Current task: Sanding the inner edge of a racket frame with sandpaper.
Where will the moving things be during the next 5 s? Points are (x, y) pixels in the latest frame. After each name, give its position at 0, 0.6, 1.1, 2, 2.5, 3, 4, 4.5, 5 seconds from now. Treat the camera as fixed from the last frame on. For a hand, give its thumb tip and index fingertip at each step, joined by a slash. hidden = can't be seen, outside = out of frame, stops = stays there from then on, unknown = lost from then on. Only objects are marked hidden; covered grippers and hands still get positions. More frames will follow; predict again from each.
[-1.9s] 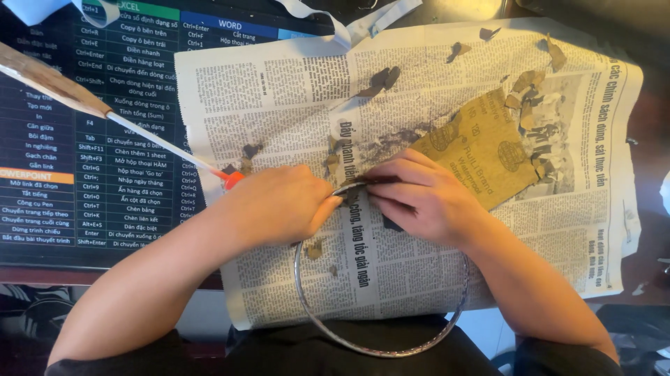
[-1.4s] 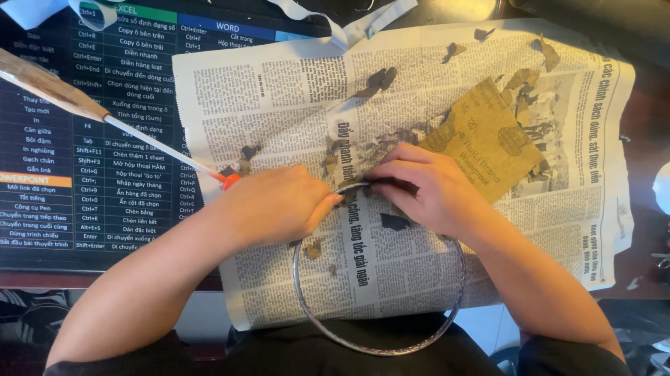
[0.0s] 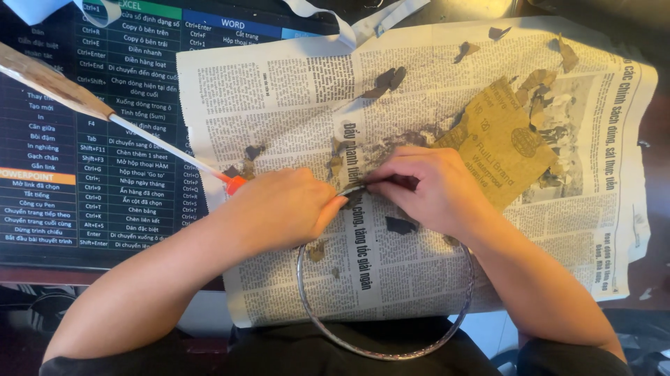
unstrung badminton racket: (305, 233) (306, 233) (306, 233) (303, 233) (304, 232) (305, 235) (306, 233) (315, 223) (312, 224)
small folded sandpaper piece: (358, 191) (357, 188) (362, 184) (363, 184) (348, 187) (351, 189) (354, 189) (370, 173) (366, 176)
left hand: (343, 204)/(313, 214) (343, 205)/(314, 215) (343, 205)/(312, 215) (341, 207)/(312, 217) (343, 206)/(310, 217) (343, 208)/(311, 218) (342, 209)/(311, 216) (348, 203)/(322, 205) (327, 207)/(319, 203)
right hand: (373, 190)/(372, 180) (370, 191)/(363, 177) (370, 191)/(371, 180) (375, 186)/(364, 178) (358, 192)/(354, 175) (359, 184)/(360, 170) (365, 186)/(366, 173) (376, 179)/(380, 165) (372, 179)/(374, 168)

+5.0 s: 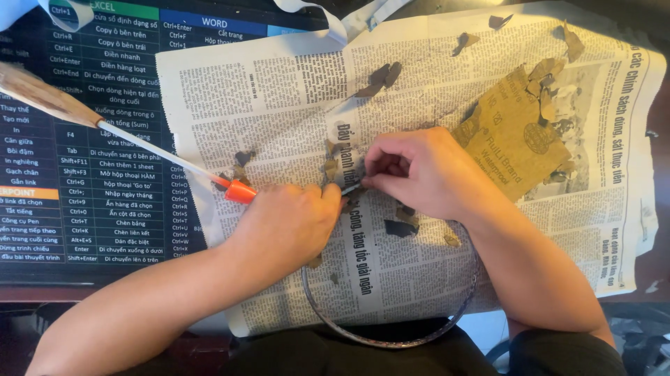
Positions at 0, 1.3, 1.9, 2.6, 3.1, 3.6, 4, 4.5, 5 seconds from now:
right hand: (369, 185)/(371, 174) (375, 185)/(374, 174) (377, 188)/(376, 175) (382, 211)/(366, 193) (390, 217)/(372, 195) (392, 210)/(379, 193) (400, 219)/(379, 195) (394, 216)/(373, 194) (386, 215)/(367, 194)

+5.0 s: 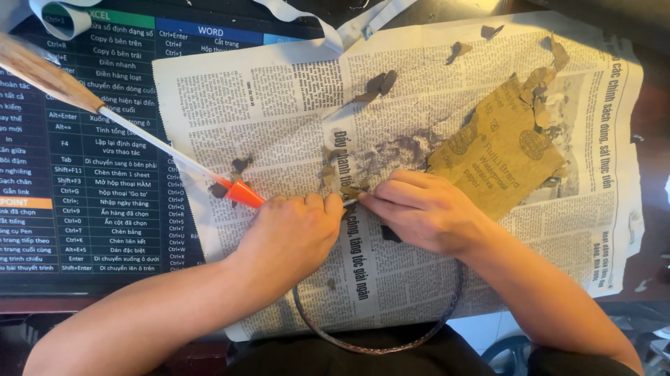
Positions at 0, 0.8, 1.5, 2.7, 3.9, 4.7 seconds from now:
left hand: (322, 221)/(316, 219) (322, 221)/(317, 220) (322, 224)/(318, 220) (323, 223)/(320, 220) (343, 218)/(316, 219) (338, 218)/(316, 221)
right hand: (383, 217)/(364, 197) (386, 209)/(372, 195) (398, 221)/(376, 196) (385, 220)/(366, 198) (389, 208)/(378, 194) (392, 213)/(375, 193)

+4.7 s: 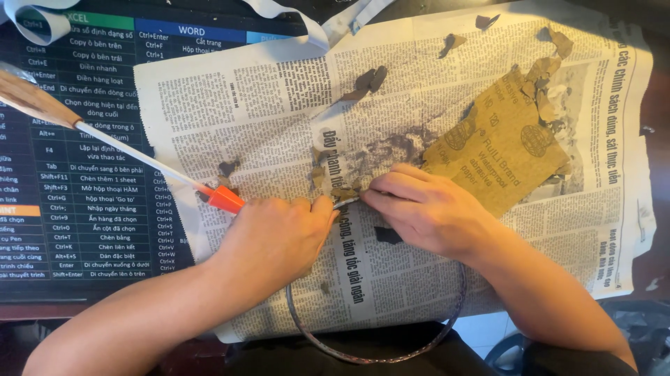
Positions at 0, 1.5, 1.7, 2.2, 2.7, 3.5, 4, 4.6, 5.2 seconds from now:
small folded sandpaper piece: (351, 193) (373, 196) (387, 189) (383, 195) (384, 196) (386, 197) (386, 196) (378, 194) (393, 197)
right hand: (386, 216)/(367, 196) (388, 209)/(375, 196) (399, 198)/(390, 184) (396, 209)/(387, 192) (410, 219)/(389, 197) (412, 224)/(389, 196) (407, 219)/(388, 196) (395, 216)/(380, 196) (415, 218)/(398, 201)

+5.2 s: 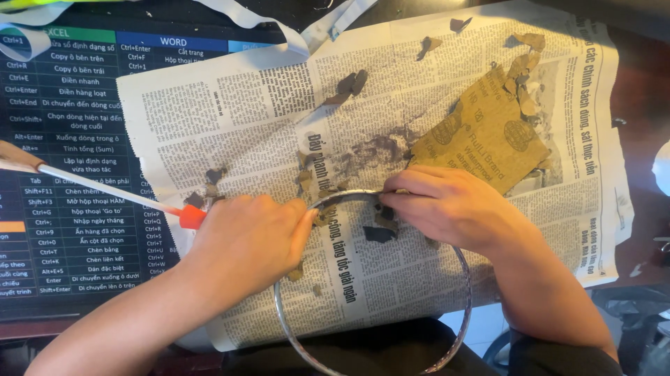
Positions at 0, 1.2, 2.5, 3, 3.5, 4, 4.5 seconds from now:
unstrung badminton racket: (281, 249) (283, 247) (297, 244) (296, 251) (293, 252) stops
small folded sandpaper piece: (382, 195) (373, 190) (377, 193) (358, 203) (357, 204) (335, 202) (336, 203)
left hand: (312, 218)/(292, 223) (298, 227)/(288, 225) (295, 255)/(319, 210) (306, 239)/(302, 232) (312, 237)/(297, 232) (304, 235)/(295, 232) (297, 239)/(288, 238)
right hand: (404, 216)/(387, 199) (394, 214)/(375, 191) (386, 207)/(380, 188) (375, 225)/(363, 210) (382, 231)/(360, 204) (373, 234)/(355, 211) (375, 234)/(355, 213)

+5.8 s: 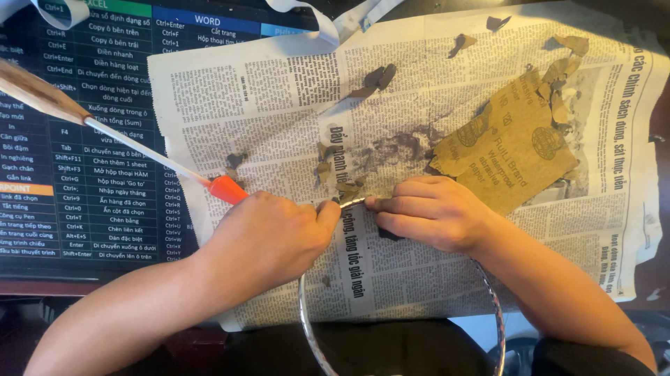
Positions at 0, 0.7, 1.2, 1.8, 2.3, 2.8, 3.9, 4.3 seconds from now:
small folded sandpaper piece: (372, 202) (365, 202) (370, 202) (365, 199) (349, 197) stops
right hand: (392, 232)/(382, 215) (390, 230)/(381, 217) (393, 232)/(384, 216) (386, 224)/(379, 211) (369, 220)/(361, 206) (378, 230)/(366, 213) (371, 216)/(365, 200) (371, 221)/(362, 204)

